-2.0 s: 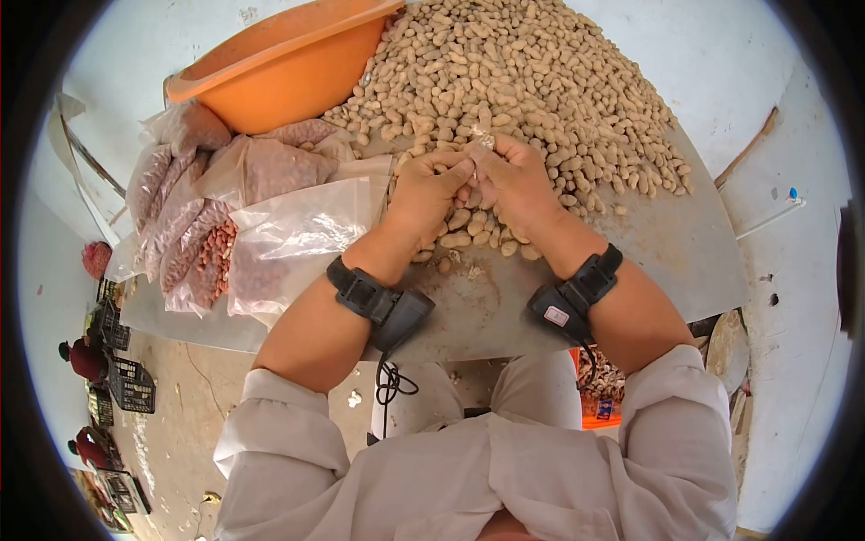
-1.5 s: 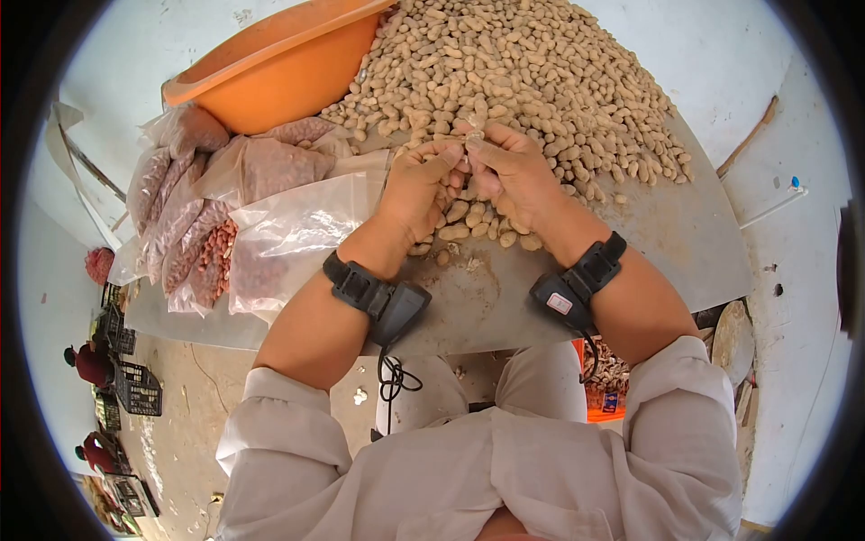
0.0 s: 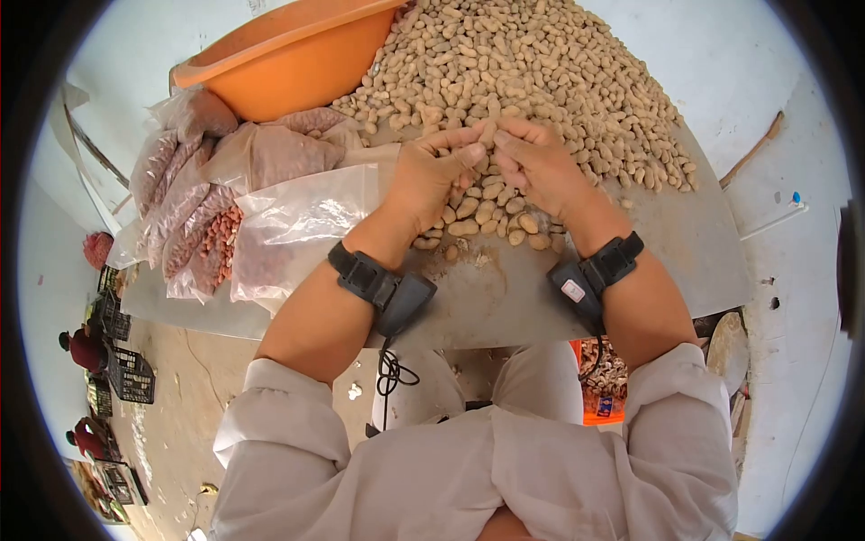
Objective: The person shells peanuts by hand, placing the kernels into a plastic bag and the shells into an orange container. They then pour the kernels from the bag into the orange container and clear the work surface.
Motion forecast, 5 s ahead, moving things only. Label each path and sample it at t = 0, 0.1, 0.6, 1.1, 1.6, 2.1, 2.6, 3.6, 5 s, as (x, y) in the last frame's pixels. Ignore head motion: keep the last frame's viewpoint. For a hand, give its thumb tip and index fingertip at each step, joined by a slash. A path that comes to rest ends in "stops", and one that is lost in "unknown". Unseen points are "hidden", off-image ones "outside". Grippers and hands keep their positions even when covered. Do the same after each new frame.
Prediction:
peanut pod: (488, 133) (484, 134) (481, 140) (478, 135) (473, 125) (492, 140) (457, 112) hidden hidden
handful of red peanut kernels: hidden hidden hidden hidden hidden (506, 164) (523, 150) hidden hidden
left hand: (481, 145)/(480, 138) (478, 146)/(481, 141) (484, 150)/(487, 151) (480, 144)/(486, 153) (467, 132)/(481, 141) (483, 144)/(486, 133) (442, 112)/(447, 116) (691, 387)/(688, 371) (372, 243)/(357, 230)
right hand: (497, 133)/(477, 137) (489, 139)/(471, 137) (487, 140)/(477, 142) (488, 134)/(474, 139) (496, 129)/(475, 124) (503, 138)/(491, 145) (519, 119)/(507, 114) (792, 424)/(798, 408) (445, 244)/(429, 242)

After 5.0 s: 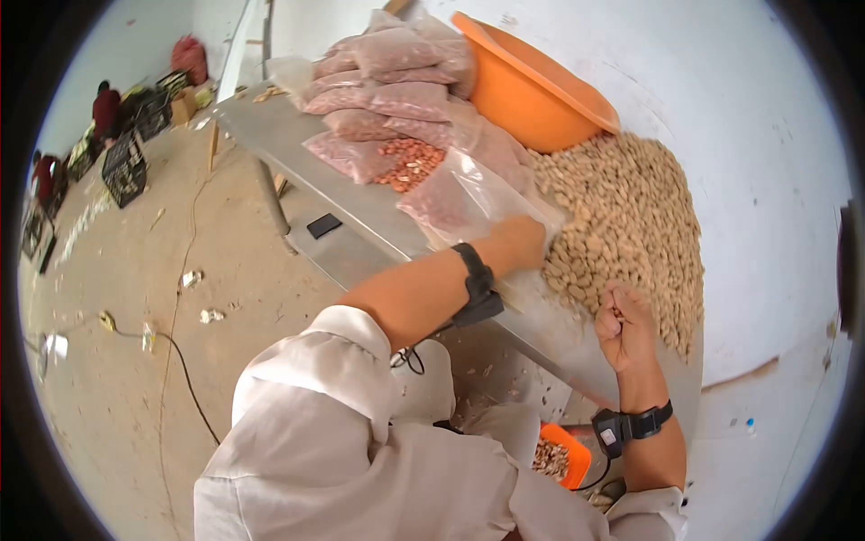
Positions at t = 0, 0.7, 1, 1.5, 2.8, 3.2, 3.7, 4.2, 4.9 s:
clear plastic bag of kernels: (473, 206) (471, 212) (475, 205) (468, 201) (494, 234) (485, 214) stops
left hand: (536, 260)/(526, 245) (529, 256)/(525, 249) (536, 238)/(528, 242) (534, 205)/(528, 213) (560, 236)/(549, 238) (628, 217)/(618, 221) (604, 220)/(600, 228) (586, 308)/(585, 307) (604, 227)/(605, 221)
right hand: (619, 288)/(611, 282) (572, 250)/(564, 248) (559, 240)/(554, 243) (558, 187)/(544, 195) (630, 326)/(627, 317) (605, 304)/(601, 295) (594, 297)/(591, 291) (615, 329)/(605, 319) (606, 244)/(604, 237)

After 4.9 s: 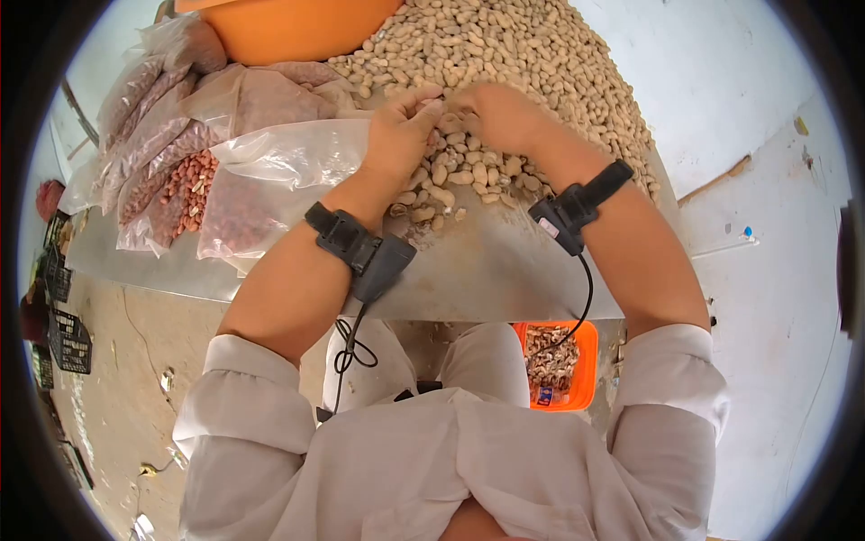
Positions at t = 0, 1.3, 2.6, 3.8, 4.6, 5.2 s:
peanut pod: hidden (485, 120) (474, 127) (466, 140) stops
left hand: (441, 104)/(443, 93) (484, 128)/(489, 121) (477, 127)/(477, 146) (452, 129)/(474, 134) (467, 146)/(479, 150) (468, 134)/(478, 135)
right hand: (466, 120)/(460, 111) (500, 123)/(484, 109) (485, 122)/(466, 113) (476, 150)/(472, 132) (485, 141)/(479, 124) (473, 147)/(465, 125)

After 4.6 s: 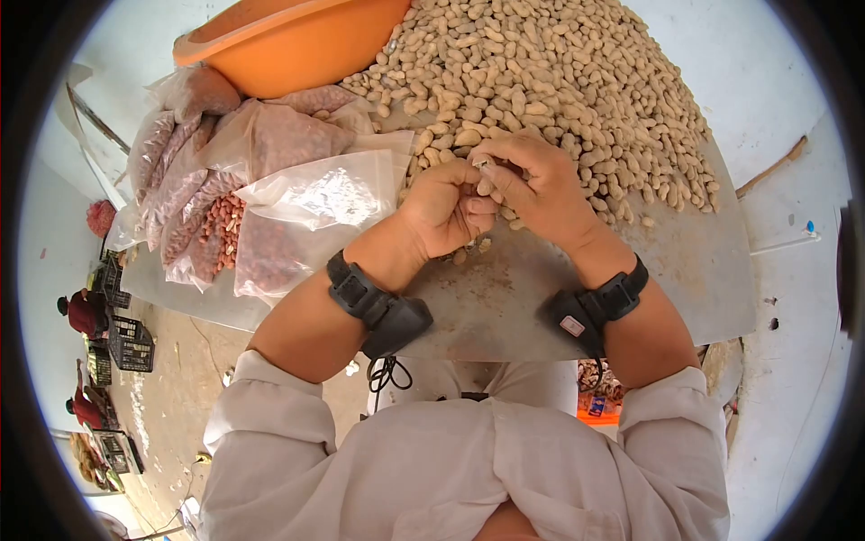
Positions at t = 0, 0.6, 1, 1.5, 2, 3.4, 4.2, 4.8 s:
peanut pod: (484, 165) (479, 162) (519, 158) hidden hidden hidden hidden hidden
peanut pod: hidden hidden (483, 206) (456, 226) (482, 150) (485, 140) stops
left hand: (480, 173)/(493, 177) (479, 159)/(493, 157) (451, 131)/(470, 132) (431, 129)/(448, 121) (480, 158)/(486, 145) (485, 144)/(490, 148) (480, 139)/(494, 155) (471, 131)/(486, 151)
right hand: (495, 169)/(486, 150) (483, 177)/(474, 150) (522, 140)/(512, 132) (465, 227)/(477, 220) (493, 156)/(473, 153) (496, 148)/(483, 150) (485, 161)/(474, 138) (483, 157)/(476, 129)

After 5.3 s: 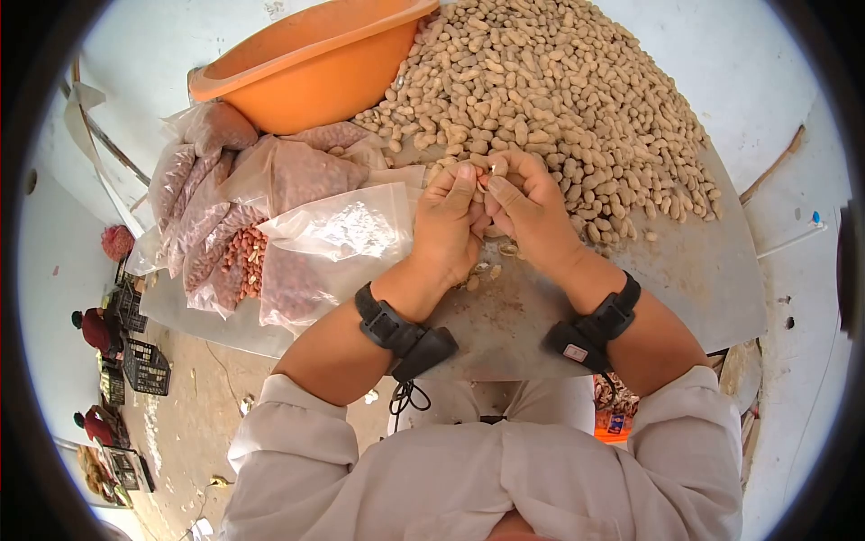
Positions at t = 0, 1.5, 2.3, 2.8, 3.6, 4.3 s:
peanut pod: hidden (511, 226) (495, 179) (487, 179) (490, 169) (476, 176)
left hand: (465, 165)/(487, 174) (461, 170)/(476, 169) (491, 183)/(499, 173) (489, 178)/(497, 178) (478, 172)/(491, 169) (462, 174)/(472, 183)
right hand: (496, 180)/(491, 170) (527, 219)/(507, 212) (508, 191)/(507, 185) (493, 191)/(485, 183) (505, 172)/(496, 187) (488, 188)/(479, 173)

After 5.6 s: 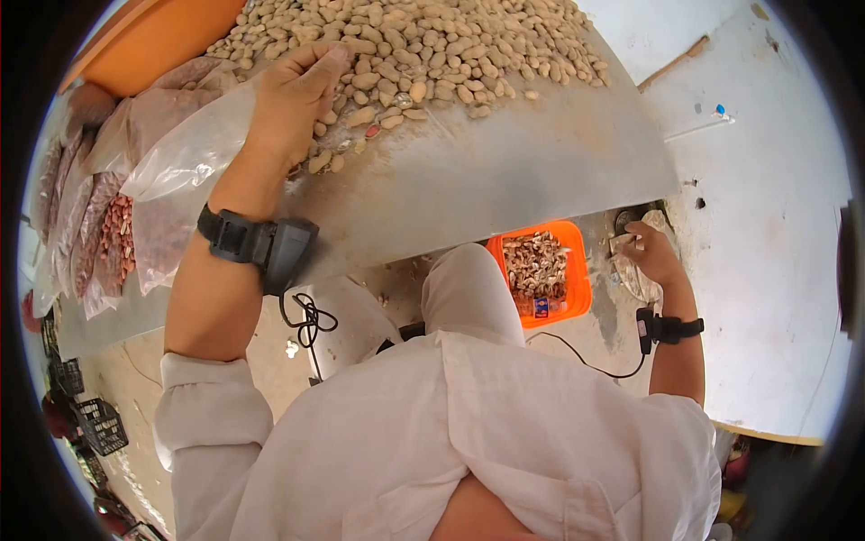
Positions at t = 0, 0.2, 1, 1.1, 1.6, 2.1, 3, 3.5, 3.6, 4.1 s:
red peanut kernel: (373, 133) (373, 133) (357, 102) (341, 68) (301, 75) hidden hidden hidden hidden hidden
peanut pod: hidden hidden hidden hidden hidden hidden hidden (325, 24) (316, 28) (334, 50)
left hand: (340, 50)/(355, 56) (317, 42)/(340, 47) (290, 48)/(322, 51) (298, 50)/(325, 58) (302, 49)/(318, 58) (289, 49)/(305, 47) (284, 38)/(297, 37) (301, 34)/(318, 32) (310, 31)/(325, 38) (352, 57)/(365, 60)
right hand: (623, 249)/(626, 231) (574, 220)/(564, 206) (360, 99)/(363, 92) (345, 72)/(351, 62) (308, 58)/(305, 51) (620, 204)/(619, 204) (355, 41)/(370, 34) (329, 23)/(319, 20) (330, 29)/(318, 23) (330, 37)/(343, 65)

